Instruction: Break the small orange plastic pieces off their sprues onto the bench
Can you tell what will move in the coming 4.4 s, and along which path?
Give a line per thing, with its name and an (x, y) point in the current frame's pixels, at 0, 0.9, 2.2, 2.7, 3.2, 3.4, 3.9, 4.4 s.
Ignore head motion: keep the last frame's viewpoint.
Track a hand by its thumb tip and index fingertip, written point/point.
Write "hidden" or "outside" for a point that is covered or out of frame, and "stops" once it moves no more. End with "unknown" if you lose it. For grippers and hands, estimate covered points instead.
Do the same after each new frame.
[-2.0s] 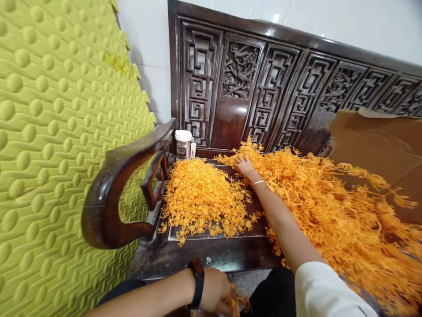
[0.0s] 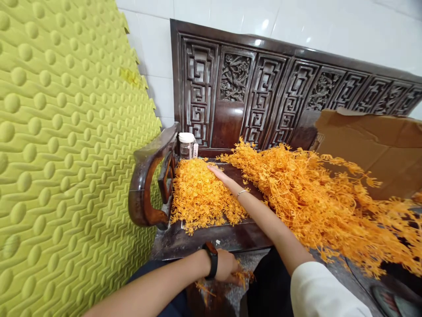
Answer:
left hand: (242, 289)/(236, 278) (242, 294)/(235, 281) (239, 280)/(240, 275) (239, 282)/(238, 276) (240, 282)/(238, 275) (241, 284)/(238, 276) (241, 282)/(237, 276) (234, 286)/(231, 281)
right hand: (209, 163)/(207, 163) (189, 183)/(195, 170) (195, 178)/(191, 176) (179, 207)/(187, 186) (207, 188)/(206, 181) (207, 201)/(206, 190) (204, 198)/(205, 188) (188, 246)/(175, 231)

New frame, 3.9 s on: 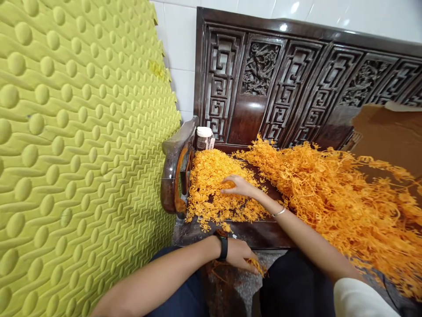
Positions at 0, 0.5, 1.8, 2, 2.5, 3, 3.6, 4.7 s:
orange plastic branching sprue: (253, 266) (253, 276) (242, 241) (237, 233) (234, 227) (236, 231) (237, 236) (242, 247)
left hand: (258, 277)/(253, 271) (249, 280)/(246, 275) (262, 221)/(258, 229) (245, 197)/(247, 203) (247, 201)/(246, 213) (248, 207)/(250, 214) (249, 211)/(252, 209) (257, 223)/(260, 228)
right hand: (222, 192)/(221, 183) (206, 236)/(194, 220) (240, 188)/(238, 188) (245, 183)/(239, 186) (242, 201)/(238, 196) (243, 201)/(244, 201) (245, 197)/(247, 199) (257, 177)/(254, 173)

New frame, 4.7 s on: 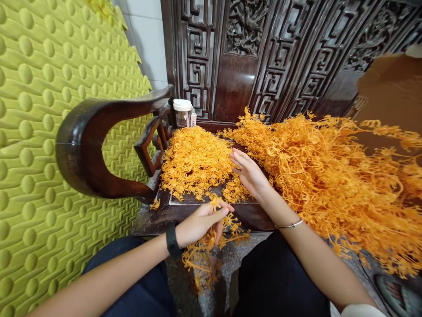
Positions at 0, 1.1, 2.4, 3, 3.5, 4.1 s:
orange plastic branching sprue: (210, 236) (209, 229) (203, 212) (200, 212) (199, 213) (203, 215)
left hand: (229, 207)/(235, 212) (216, 193)/(218, 202) (214, 180)/(220, 191) (211, 181)/(198, 209) (212, 179)/(198, 210) (214, 185)/(217, 205)
right hand: (234, 153)/(232, 150) (219, 174)/(219, 183) (215, 176)/(218, 179) (212, 176)/(217, 179) (212, 173)/(217, 177) (222, 166)/(226, 171)

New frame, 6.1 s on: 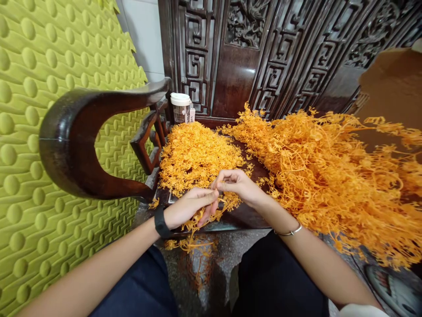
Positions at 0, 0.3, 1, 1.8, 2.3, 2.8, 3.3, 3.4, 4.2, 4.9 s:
orange plastic branching sprue: (201, 217) (201, 221) (198, 217) (202, 214) (203, 221) (209, 235) (206, 240) (205, 245) (192, 269) (201, 216)
left hand: (223, 194)/(214, 214) (221, 194)/(206, 218) (211, 179)/(225, 193) (212, 182)/(212, 169) (214, 187)/(218, 192) (217, 198)/(228, 200) (219, 204)/(228, 211) (218, 209)/(228, 215) (204, 253)/(205, 279) (205, 184)/(222, 176)
right hand: (214, 187)/(218, 190) (212, 186)/(217, 191) (232, 160)/(231, 150) (210, 189)/(216, 194) (217, 182)/(221, 185) (222, 193)/(224, 193) (222, 191)/(226, 201) (224, 196)/(227, 205) (222, 218)/(230, 235) (225, 166)/(226, 150)

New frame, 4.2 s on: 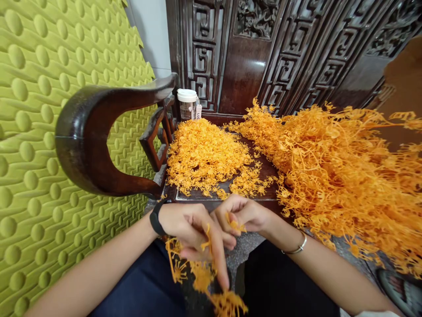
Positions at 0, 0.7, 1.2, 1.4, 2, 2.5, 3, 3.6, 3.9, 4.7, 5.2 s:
orange plastic branching sprue: (203, 269) (210, 214) (209, 220) (217, 235) (204, 271) (211, 289) (209, 298) (225, 232) (214, 222) (214, 224) (210, 226)
left hand: (215, 252)/(216, 278) (214, 183)/(231, 174) (224, 195)/(232, 199) (229, 225)/(234, 233) (215, 281)/(221, 288) (210, 311)/(209, 294) outside/(207, 290) (229, 197)/(214, 196) (220, 186)/(208, 187) (221, 194)/(221, 190) (225, 189)/(219, 190)
right hand: (233, 218)/(240, 235) (233, 164)/(234, 148) (244, 156)/(240, 178) (244, 154)/(240, 175) (237, 158)/(235, 177) (234, 160)/(233, 178) (228, 169)/(235, 193) (216, 208)/(216, 211) (218, 196)/(218, 196) (223, 185)/(220, 179) (220, 189)/(213, 184)

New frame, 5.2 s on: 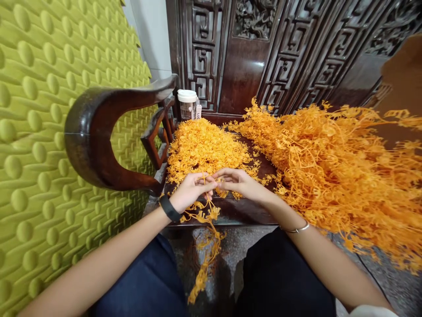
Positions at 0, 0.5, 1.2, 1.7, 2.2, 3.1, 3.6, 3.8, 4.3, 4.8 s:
orange plastic branching sprue: (208, 220) (200, 224) (199, 224) (206, 221) (212, 220) (218, 214) (217, 220) (219, 226) (212, 228) (215, 218)
left hand: (222, 185)/(217, 187) (220, 187)/(217, 192) (217, 186)/(215, 191) (221, 181)/(222, 183) (225, 175)/(225, 180) (233, 166)/(233, 172) (238, 171)/(240, 174) (245, 177)/(248, 181) (251, 194)/(248, 198) (233, 161)/(240, 166)
right hand: (217, 186)/(211, 181) (216, 188)/(220, 188) (214, 187)/(217, 183) (222, 181)/(224, 183) (225, 174)/(229, 175) (237, 164)/(237, 167) (245, 167)/(244, 172) (250, 172)/(251, 178) (249, 185)/(249, 191) (248, 154)/(250, 156)

